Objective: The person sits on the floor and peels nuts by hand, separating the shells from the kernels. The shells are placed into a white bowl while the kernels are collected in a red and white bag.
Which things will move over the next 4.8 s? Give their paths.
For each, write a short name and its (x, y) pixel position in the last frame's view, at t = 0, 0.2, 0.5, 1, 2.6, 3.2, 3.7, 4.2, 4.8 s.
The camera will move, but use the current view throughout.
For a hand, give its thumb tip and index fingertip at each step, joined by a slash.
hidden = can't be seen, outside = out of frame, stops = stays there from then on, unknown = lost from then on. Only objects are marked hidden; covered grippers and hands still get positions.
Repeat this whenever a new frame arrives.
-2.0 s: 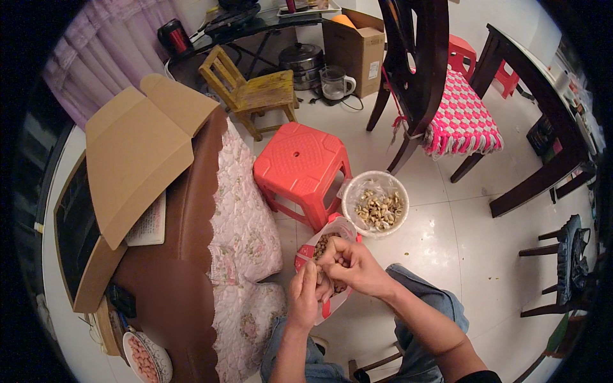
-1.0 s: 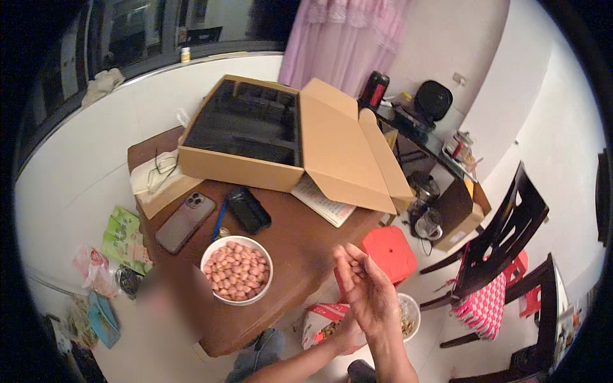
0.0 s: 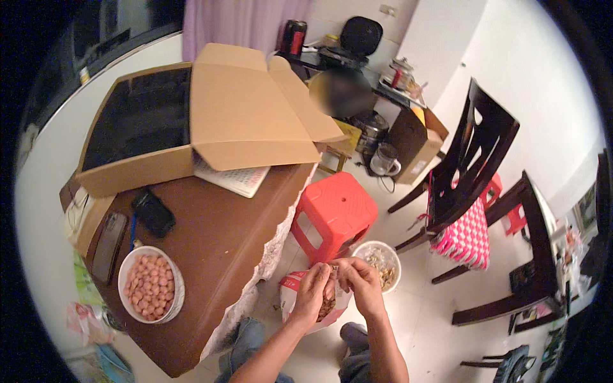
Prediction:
peanut in its shell: (333, 269) (332, 271) (341, 272) (342, 284) (339, 281) (339, 280) (340, 285) (340, 287) (342, 282)
left hand: (326, 265)/(333, 279) (331, 270)/(333, 283) (335, 271)/(338, 284) (338, 281)/(333, 292) (334, 280)/(337, 292) (339, 285)/(335, 284) (340, 290)/(335, 289) (337, 284)/(332, 293) (335, 274)/(336, 294)
right hand: (345, 265)/(336, 264) (340, 277)/(338, 272) (351, 278)/(347, 274) (344, 286)/(351, 289) (348, 285)/(343, 284) (344, 287)/(346, 285) (344, 291)/(349, 291) (346, 290)/(346, 287) (351, 281)/(345, 283)

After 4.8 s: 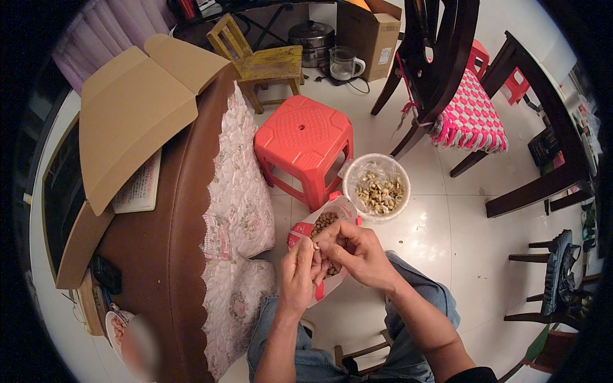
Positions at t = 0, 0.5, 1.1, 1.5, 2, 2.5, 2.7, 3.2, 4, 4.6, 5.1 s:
left hand: (304, 238)/(317, 261) (305, 239)/(317, 258) (311, 243)/(320, 255) (317, 245)/(314, 240) (315, 248)/(312, 240) (313, 249)/(314, 245) (311, 247)/(315, 246) (315, 245)/(319, 248) (312, 245)/(317, 247) (312, 250)/(313, 251) (308, 251)/(313, 255)
right hand: (324, 244)/(319, 246) (325, 247)/(316, 244) (324, 246)/(315, 243) (330, 237)/(327, 239) (324, 243)/(328, 244) (322, 247)/(326, 248) (328, 242)/(328, 246) (331, 231)/(324, 234) (326, 244)/(319, 237) (322, 248)/(319, 240) (321, 250)/(319, 243)

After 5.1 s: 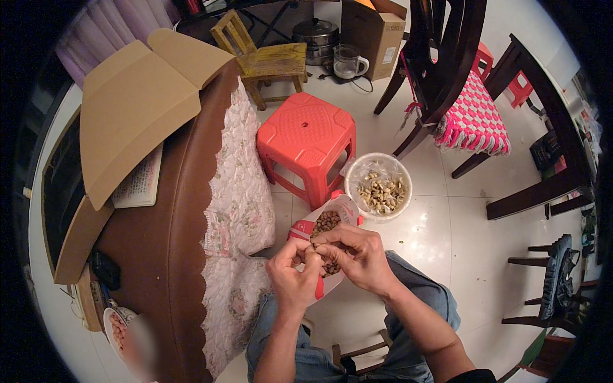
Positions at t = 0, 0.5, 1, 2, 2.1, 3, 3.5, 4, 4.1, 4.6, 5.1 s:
left hand: (310, 249)/(315, 254) (310, 240)/(315, 237) (311, 244)/(314, 243) (311, 243)/(309, 241) (310, 243)/(308, 241) (328, 256)/(319, 237) (292, 244)/(285, 227) (277, 234)/(281, 224) (275, 234)/(279, 225) (275, 238)/(280, 227) (276, 240)/(282, 230)
right hand: (323, 249)/(321, 242) (329, 237)/(317, 233) (326, 245)/(318, 238) (331, 236)/(322, 235) (332, 234)/(321, 233) (154, 317)/(136, 305) (261, 203)/(252, 215) (336, 243)/(337, 242) (337, 250)/(337, 247) (333, 263)/(332, 245) (335, 246)/(334, 237)

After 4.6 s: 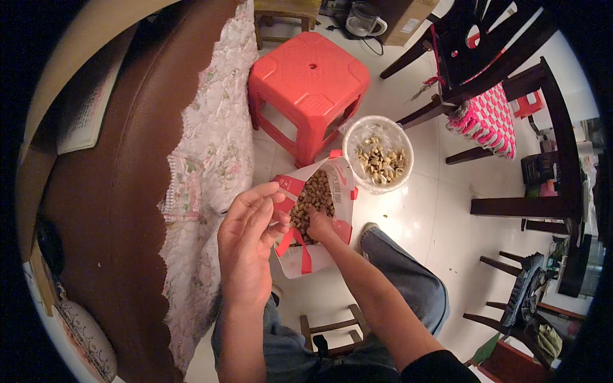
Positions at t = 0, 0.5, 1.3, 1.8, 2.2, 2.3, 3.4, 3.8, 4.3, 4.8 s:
thin metal tool: hidden hidden hidden hidden hidden hidden (319, 200) (326, 193) (324, 184) (328, 187)
left hand: (267, 204)/(273, 188) (267, 207)/(275, 192) (270, 210)/(275, 191) (267, 211)/(276, 195) (268, 212)/(277, 197) (272, 213)/(281, 197) (268, 211)/(277, 198) (302, 216)/(310, 215) (305, 230)/(310, 238) (308, 233)/(315, 249)
right hand: (311, 228)/(312, 208) (315, 210)/(316, 199) (297, 208)/(301, 196) (308, 204)/(305, 197) (296, 219)/(297, 202) (285, 231)/(286, 210) (321, 205)/(314, 208) (329, 203)/(318, 199) (318, 208)/(309, 216) (364, 145)/(339, 150)

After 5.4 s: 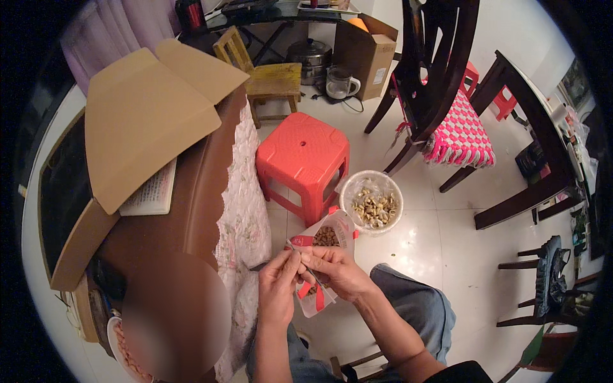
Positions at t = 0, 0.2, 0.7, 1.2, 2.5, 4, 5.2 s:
thin metal tool: (306, 263) (300, 260) (308, 276) (240, 245) hidden hidden hidden
left hand: (292, 255)/(305, 255) (289, 255)/(300, 257) (275, 250)/(284, 249) (284, 243)/(298, 246) (257, 253)/(268, 246) (271, 254)/(280, 245) (273, 255)/(282, 246)
right hand: (305, 252)/(293, 264) (306, 264)/(308, 284) (339, 286)/(334, 295) (255, 260)/(248, 251) (319, 261)/(313, 253) (305, 289)/(304, 287) (311, 287)/(306, 282)

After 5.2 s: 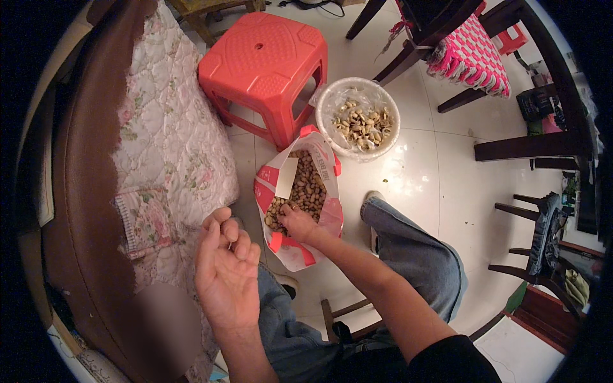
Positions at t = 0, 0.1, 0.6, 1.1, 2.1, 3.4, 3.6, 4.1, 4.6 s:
peanut in its shell: hidden hidden hidden hidden hidden (296, 177) (304, 195) (290, 194) (293, 191)
handful of unshelled peanuts: hidden hidden hidden hidden (294, 201) (321, 208) (324, 201) (329, 202) (345, 198)
left hand: (210, 224)/(224, 205) (209, 224)/(224, 206) (208, 226)/(224, 209) (209, 224)/(227, 208) (209, 226)/(224, 208) (304, 199)/(299, 185) (306, 202)/(298, 191) (294, 201)/(283, 186) (285, 202)/(279, 188)
right hand: (289, 226)/(283, 220) (290, 227)/(285, 223) (276, 201)/(276, 196) (272, 202)/(271, 195) (284, 207)/(288, 205) (298, 174)/(300, 199) (305, 162)/(298, 193) (314, 177)/(309, 195) (304, 201)/(288, 188)

